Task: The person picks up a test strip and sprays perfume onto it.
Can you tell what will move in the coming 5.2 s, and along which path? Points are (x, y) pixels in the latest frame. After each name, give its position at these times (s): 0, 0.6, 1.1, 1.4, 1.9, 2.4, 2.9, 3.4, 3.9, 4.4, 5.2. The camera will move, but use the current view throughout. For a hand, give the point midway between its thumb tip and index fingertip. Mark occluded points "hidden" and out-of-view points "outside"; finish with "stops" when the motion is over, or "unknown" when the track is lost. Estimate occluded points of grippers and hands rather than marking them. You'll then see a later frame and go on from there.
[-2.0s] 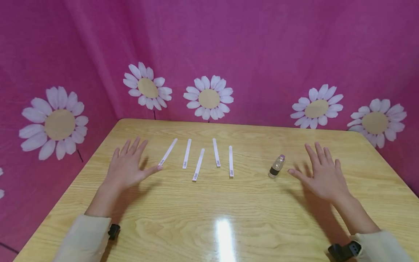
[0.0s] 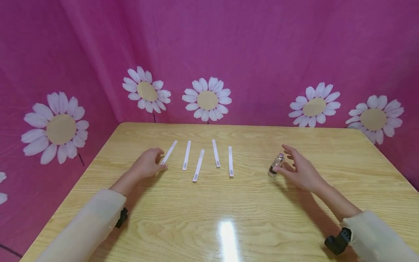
white paper test strip: (169, 154) (170, 152) (170, 153) (169, 153) (170, 154) (175, 150) (179, 151) (189, 153) (199, 154) (209, 154) (216, 155)
glass perfume bottle with black label: (276, 166) (276, 165) (277, 164) (277, 164) (277, 164) (277, 164) (275, 161) (271, 159) (269, 153) (264, 153) (257, 149)
left hand: (170, 159) (168, 160) (167, 159) (167, 159) (169, 160) (174, 157) (179, 159) (188, 162) (196, 163) (205, 163) (210, 164)
right hand: (278, 155) (273, 158) (271, 160) (272, 161) (271, 160) (272, 162) (271, 158) (267, 154) (267, 145) (261, 147) (249, 145)

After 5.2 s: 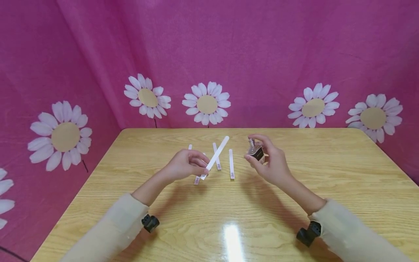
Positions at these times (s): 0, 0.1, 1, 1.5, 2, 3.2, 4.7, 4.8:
white paper test strip: (215, 157) (216, 158) (221, 159) (216, 159) (199, 146) (175, 148) (178, 141) (178, 141)
glass perfume bottle with black label: (256, 151) (254, 151) (253, 153) (258, 153) (271, 153) (284, 155) stops
left hand: (211, 167) (212, 167) (214, 168) (209, 168) (194, 166) (174, 160) (189, 163) (190, 164)
right hand: (248, 147) (246, 147) (245, 148) (249, 148) (263, 147) (276, 150) stops

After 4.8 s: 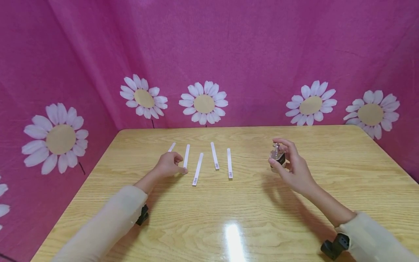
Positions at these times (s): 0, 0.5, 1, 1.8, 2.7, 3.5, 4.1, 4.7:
white paper test strip: (187, 159) (189, 157) (191, 158) (188, 158) (195, 155) (212, 157) (218, 161) (217, 161)
glass perfume bottle with black label: (278, 156) (280, 156) (282, 157) (282, 158) (270, 156) (259, 154) (250, 154) (254, 153)
left hand: (188, 164) (186, 165) (183, 164) (183, 163) (194, 163) (209, 167) (215, 170) (214, 172)
right hand: (272, 150) (274, 150) (276, 150) (275, 151) (263, 150) (250, 148) (242, 148) (245, 147)

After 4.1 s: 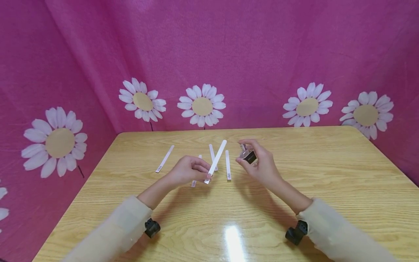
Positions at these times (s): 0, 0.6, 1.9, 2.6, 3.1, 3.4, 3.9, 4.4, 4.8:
white paper test strip: (216, 162) (215, 162) (186, 155) (183, 155) stops
white paper test strip: (194, 183) (194, 183) (194, 183) (194, 183) (194, 183) (194, 183) (194, 183) (194, 183) (194, 170)
glass perfume bottle with black label: (247, 155) (251, 154) (273, 155) (275, 157) stops
left hand: (214, 172) (213, 173) (187, 163) (184, 158) (184, 161) (184, 160) (184, 160) (195, 171) (200, 177)
right hand: (239, 150) (242, 148) (263, 150) stops

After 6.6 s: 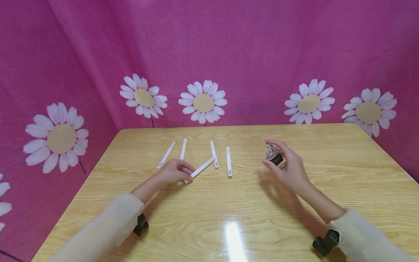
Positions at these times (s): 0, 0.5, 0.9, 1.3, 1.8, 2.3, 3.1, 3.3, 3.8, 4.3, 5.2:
white paper test strip: (200, 169) (201, 165) (204, 163) (207, 164) (210, 164) (210, 160) (206, 160) (204, 159) (194, 155) (190, 156) (185, 165)
glass perfume bottle with black label: (274, 156) (270, 156) (264, 156) (258, 154) (250, 153) (240, 153) (243, 154) (247, 152) (259, 153) (264, 154) (277, 152)
left hand: (197, 172) (199, 172) (203, 173) (207, 173) (210, 174) (212, 173) (210, 174) (207, 173) (197, 171) stops
right hand: (265, 150) (260, 150) (255, 150) (249, 149) (241, 149) (232, 147) (234, 149) (239, 147) (251, 148) (255, 149) (267, 146)

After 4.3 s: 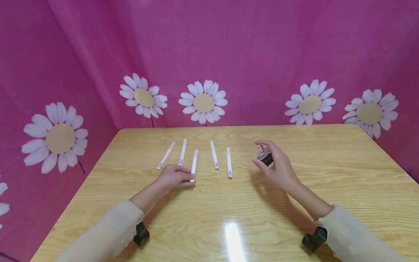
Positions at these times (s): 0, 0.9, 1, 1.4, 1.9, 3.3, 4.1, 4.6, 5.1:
white paper test strip: (194, 166) (191, 182) stops
white paper test strip: (214, 155) (214, 155) (214, 155) (214, 155) (214, 154) (225, 156) (218, 151) (218, 153) (221, 156)
glass perfume bottle with black label: (265, 156) (278, 155) (279, 155) (279, 157) (281, 157) (278, 157) (274, 157) (268, 157) (262, 157)
left hand: (197, 173) (197, 173) (197, 171) (205, 164) (218, 163) (215, 161) (211, 163) (212, 167) (215, 170)
right hand: (256, 151) (268, 149) (269, 150) (269, 151) (270, 150) (268, 150) (264, 151) (260, 151) (253, 151)

